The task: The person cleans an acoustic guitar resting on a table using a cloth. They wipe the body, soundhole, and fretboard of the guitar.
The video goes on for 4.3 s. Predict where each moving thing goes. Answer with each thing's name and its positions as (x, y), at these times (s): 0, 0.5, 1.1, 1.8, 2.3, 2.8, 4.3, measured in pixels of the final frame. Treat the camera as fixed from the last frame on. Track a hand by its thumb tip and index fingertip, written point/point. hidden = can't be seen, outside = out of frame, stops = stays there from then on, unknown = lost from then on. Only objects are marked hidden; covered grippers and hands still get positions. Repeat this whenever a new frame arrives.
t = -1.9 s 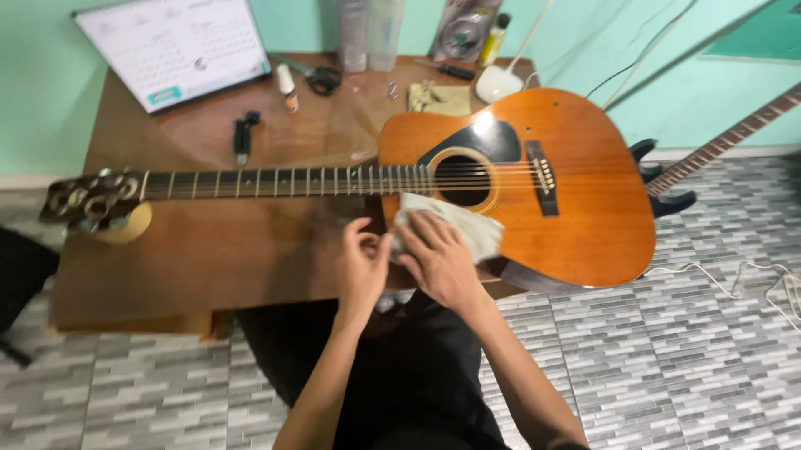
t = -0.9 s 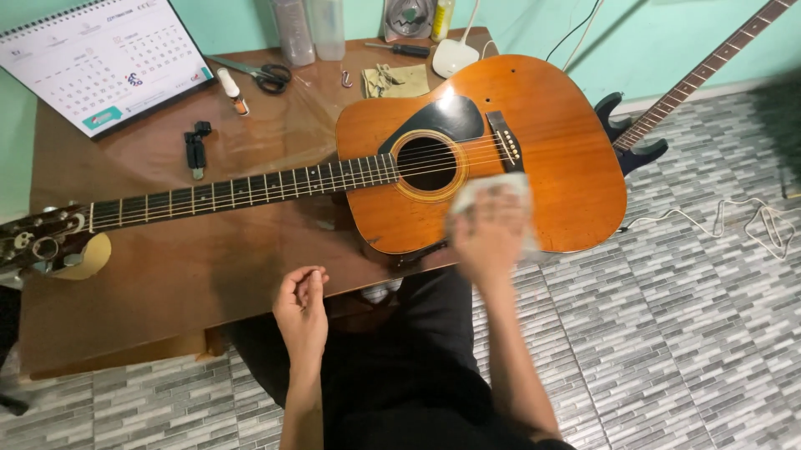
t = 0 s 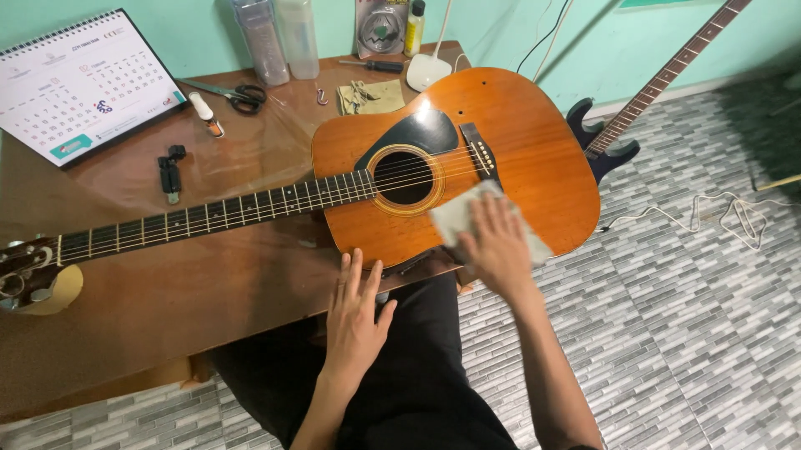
light grey cleaning cloth: (486, 222) (487, 111) (353, 142) (325, 149) (506, 87) (546, 186) (401, 135)
left hand: (394, 300)/(379, 261) (387, 284)/(369, 259) (314, 228)/(285, 189) (308, 237)/(279, 196) (305, 236)/(278, 192) (309, 234)/(280, 192) (304, 242)/(276, 197)
right hand: (461, 229)/(473, 196) (460, 108)/(478, 87) (293, 166)/(296, 141) (299, 169)/(291, 142) (486, 72)/(501, 60) (522, 193)/(528, 165) (366, 135)/(369, 110)

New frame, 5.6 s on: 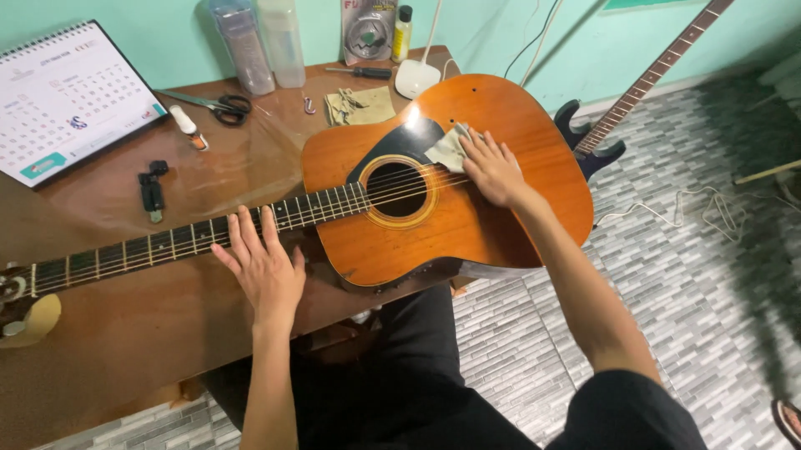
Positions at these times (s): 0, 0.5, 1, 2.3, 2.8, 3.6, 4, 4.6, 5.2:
light grey cleaning cloth: (454, 149) (462, 159) (489, 195) (399, 243) (406, 239) (352, 253) (479, 232) (546, 245) (433, 223)
left hand: (296, 251)/(264, 209) (297, 251)/(267, 209) (294, 252)/(264, 207) (376, 285)/(374, 287) (392, 289)/(371, 266) (299, 317)/(295, 307) (267, 235)/(265, 233) (294, 206)/(264, 234) (290, 209)/(260, 236)
right hand: (464, 162)/(460, 139) (466, 171)/(477, 147) (471, 220)/(496, 183) (396, 248)/(395, 221) (400, 241)/(404, 220) (314, 261)/(340, 219) (457, 240)/(474, 210) (528, 237)/(557, 218) (404, 225)/(424, 188)

